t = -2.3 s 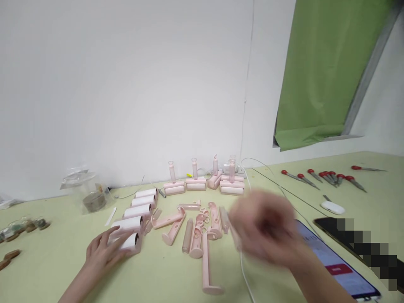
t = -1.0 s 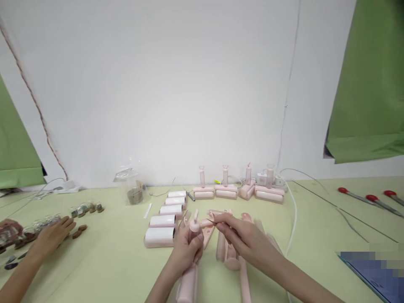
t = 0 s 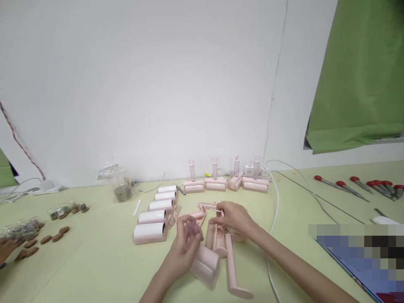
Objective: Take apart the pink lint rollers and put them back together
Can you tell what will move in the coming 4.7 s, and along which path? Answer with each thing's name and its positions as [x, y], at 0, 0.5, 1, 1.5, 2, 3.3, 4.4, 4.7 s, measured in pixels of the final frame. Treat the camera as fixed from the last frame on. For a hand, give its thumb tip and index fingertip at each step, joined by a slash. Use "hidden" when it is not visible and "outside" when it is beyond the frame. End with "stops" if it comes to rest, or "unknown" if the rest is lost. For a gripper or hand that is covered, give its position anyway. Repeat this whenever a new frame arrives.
metal tweezers: [210, 229] [215, 234] hidden hidden hidden [191, 217] [188, 247] [188, 255]
white lint roll: [202, 271] [202, 274] [193, 236] [199, 250] [186, 250] [182, 229] [169, 261] [171, 263]
pink lint roller frame: [206, 257] [202, 258] [192, 226] [211, 249] [197, 246] [235, 301] stops
clear roller cover: [201, 274] [200, 278] [188, 257] [194, 262] stops
translucent pink roller handle: [191, 231] [199, 235] [225, 209] [235, 234] [239, 222] hidden hidden hidden
round pink end cap: hidden hidden hidden hidden hidden [180, 217] [173, 247] [175, 248]
left hand: [201, 233]/[198, 225] [196, 253]/[195, 241] [175, 251]/[165, 222] [211, 228]/[212, 232] [198, 230]/[197, 230] [193, 226]/[184, 218] [181, 254]/[171, 239] [181, 259]/[170, 240]
right hand: [210, 219]/[220, 216] [211, 258]/[208, 226] [225, 213]/[220, 211] [226, 225]/[230, 235] [238, 219]/[235, 213] [200, 231]/[189, 211] [201, 249]/[192, 252] [201, 256]/[196, 266]

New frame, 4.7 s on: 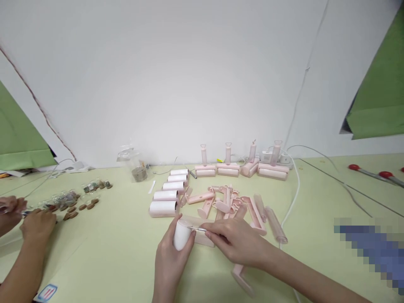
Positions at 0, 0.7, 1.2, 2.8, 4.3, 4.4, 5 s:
metal tweezers: [198, 230] [206, 223] [205, 229] [281, 152] [285, 141] [282, 146] [210, 198]
white lint roll: [182, 235] [188, 231] [188, 236] [200, 233] [153, 219] stops
white lint roll: [272, 174] [272, 174] [272, 174] hidden [265, 169] [256, 176] hidden
pink lint roller frame: [273, 168] [273, 168] [273, 168] hidden [264, 162] [253, 171] [193, 251]
clear roller cover: [202, 236] [202, 236] [202, 236] [200, 245] [154, 227] stops
translucent pink roller handle: [276, 152] [276, 152] [276, 152] hidden [283, 148] [271, 157] [198, 212]
left hand: [191, 232]/[181, 216] [196, 233]/[187, 213] [195, 239]/[188, 217] [205, 244]/[214, 221] [201, 218]/[196, 194] [212, 211]/[207, 187] [205, 219]/[200, 225]
right hand: [210, 232]/[205, 240] [218, 224]/[230, 240] [219, 229]/[227, 243] [274, 158]/[259, 167] [279, 145]/[282, 137] [274, 149]/[278, 140] [215, 202]/[215, 210]

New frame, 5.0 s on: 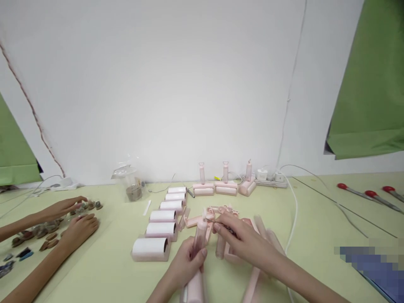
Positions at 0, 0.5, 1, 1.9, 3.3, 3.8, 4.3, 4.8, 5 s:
metal tweezers: [213, 222] [235, 257] [254, 206] [227, 214] hidden [226, 239] [234, 210] [249, 210] [251, 213]
white lint roll: hidden hidden hidden [219, 277] [190, 240] [199, 237] [220, 216] [228, 207] [235, 205]
pink lint roller frame: [196, 288] hidden hidden [218, 262] [202, 239] [209, 223] [235, 236] stops
clear roller cover: hidden hidden hidden [220, 284] [215, 264] stops
translucent pink roller handle: [200, 238] [218, 280] [216, 266] [217, 241] [242, 239] hidden hidden hidden hidden
pink handle insert with loop: [204, 220] [243, 255] [249, 223] hidden hidden hidden hidden hidden hidden
left hand: [208, 247]/[202, 254] [221, 290]/[218, 289] [212, 276]/[210, 279] [211, 285]/[201, 236] [200, 223]/[196, 221] [205, 239]/[203, 220] [228, 218]/[224, 209] [239, 211]/[230, 205] [243, 208]/[233, 202]
right hand: [219, 226]/[219, 236] [233, 256]/[240, 258] [235, 208]/[242, 224] [230, 242]/[225, 214] [249, 233]/[242, 227] [233, 251]/[219, 240] [246, 226]/[235, 207] [252, 215]/[244, 203] [254, 213]/[250, 200]

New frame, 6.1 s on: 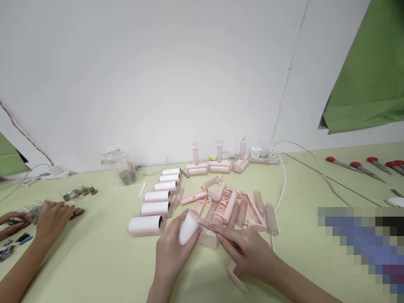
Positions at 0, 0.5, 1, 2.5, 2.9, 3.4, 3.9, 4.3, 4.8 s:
metal tweezers: [208, 228] [224, 226] [236, 161] [263, 132] [218, 144] [195, 150] [207, 153] [219, 194] [225, 225]
white lint roll: [188, 228] [182, 231] [194, 193] [170, 258] [145, 241] [136, 244] stops
white lint roll: [198, 172] [198, 172] [198, 172] [198, 172] [198, 172] [198, 173] [194, 175] [190, 252] [186, 263]
pink lint roller frame: [197, 167] [197, 167] [197, 167] [197, 167] [197, 167] [198, 168] [192, 171] [189, 246] [188, 263]
clear roller cover: [207, 238] [207, 238] [207, 238] hidden [143, 251] [129, 255] [137, 252] stops
translucent pink roller handle: [195, 153] [195, 153] [195, 153] [195, 153] [196, 155] [197, 157] [203, 159] [198, 203] [213, 233]
pink handle insert with loop: hidden hidden hidden hidden hidden hidden hidden [200, 189] [219, 224]
round pink end cap: [194, 216] [198, 217] [204, 238] hidden hidden hidden hidden hidden hidden
left hand: [195, 230]/[187, 215] [187, 233]/[182, 217] [204, 197]/[199, 185] [183, 279]/[186, 251] [150, 252]/[156, 229] [161, 256]/[160, 237] [190, 190]/[165, 166] [209, 202]/[209, 208] [215, 238]/[211, 241]
right hand: [220, 237]/[209, 229] [224, 226]/[219, 234] [226, 164]/[222, 169] [242, 134]/[238, 141] [189, 159]/[193, 148] [193, 153]/[196, 148] [199, 161]/[197, 153] [214, 203]/[213, 177] [223, 222]/[221, 228]

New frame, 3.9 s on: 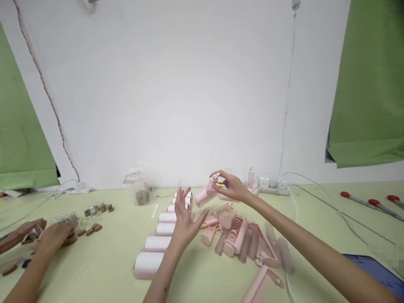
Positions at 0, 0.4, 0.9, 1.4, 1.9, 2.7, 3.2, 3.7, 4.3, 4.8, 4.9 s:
metal tweezers: [219, 179] [230, 217] [237, 249] [245, 203] [244, 218] [264, 220] [229, 231] hidden hidden hidden [226, 210]
white lint roll: [206, 198] [203, 278] [199, 290] [220, 279] [230, 272] [229, 270] [226, 263] [218, 242] [197, 233] [195, 232] [194, 232]
pink lint roller frame: [205, 194] [202, 271] [201, 290] [219, 271] [231, 258] [229, 255] [225, 250] [227, 236] [207, 235] [203, 229] [202, 228]
clear roller cover: hidden hidden hidden hidden [228, 269] [229, 269] [229, 268] [231, 254] stops
translucent pink roller handle: [215, 183] [211, 225] [225, 259] [213, 233] [222, 233] [223, 233] [226, 228] [249, 226] [246, 209] [227, 214] [225, 215]
pink handle insert with loop: hidden [213, 211] [231, 247] [245, 199] hidden hidden hidden hidden hidden hidden hidden
left hand: [204, 211]/[185, 188] [222, 224]/[221, 230] [227, 264]/[224, 266] [225, 240]/[219, 241] [229, 243]/[229, 229] [227, 243]/[228, 233] [216, 267]/[209, 234] [214, 215]/[231, 231] [209, 216]/[213, 226] unknown
right hand: [212, 185]/[210, 179] [226, 224]/[224, 200] [235, 245]/[233, 251] [238, 207]/[241, 208] [244, 221]/[244, 213] [264, 224]/[283, 228] [220, 231]/[225, 231] [242, 227]/[238, 220] [238, 196]/[237, 204] [231, 219]/[227, 210] [228, 215]/[227, 211]

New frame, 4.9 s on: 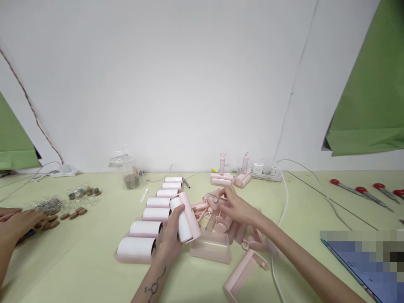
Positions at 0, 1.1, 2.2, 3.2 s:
metal tweezers: [217, 197] [216, 195] [216, 239] [238, 233]
white lint roll: [181, 220] [204, 200] [199, 240] [193, 239]
pink lint roller frame: [190, 215] hidden [216, 214] [216, 214]
round pink end cap: hidden [205, 191] [203, 229] [210, 242]
left hand: [185, 205]/[187, 206] [216, 200]/[207, 197] [205, 242]/[200, 220] [199, 243]/[190, 215]
right hand: [218, 203]/[217, 199] [225, 205]/[214, 188] [233, 250]/[217, 237] [238, 234]/[230, 231]

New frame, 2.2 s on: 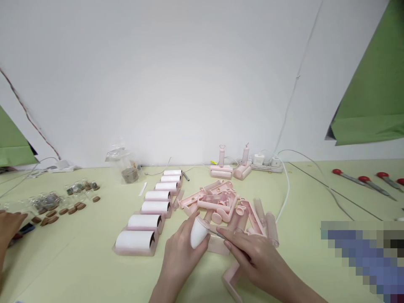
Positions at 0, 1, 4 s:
metal tweezers: [215, 232] [238, 225] hidden
white lint roll: [198, 233] [191, 232] [195, 176]
clear roller cover: [217, 243] [217, 243] [200, 180]
round pink end cap: [202, 222] [209, 234] hidden
left hand: [203, 235]/[199, 213] [198, 236]/[188, 209] [214, 167]/[206, 161]
right hand: [232, 243]/[216, 230] [238, 227]/[229, 224] unknown

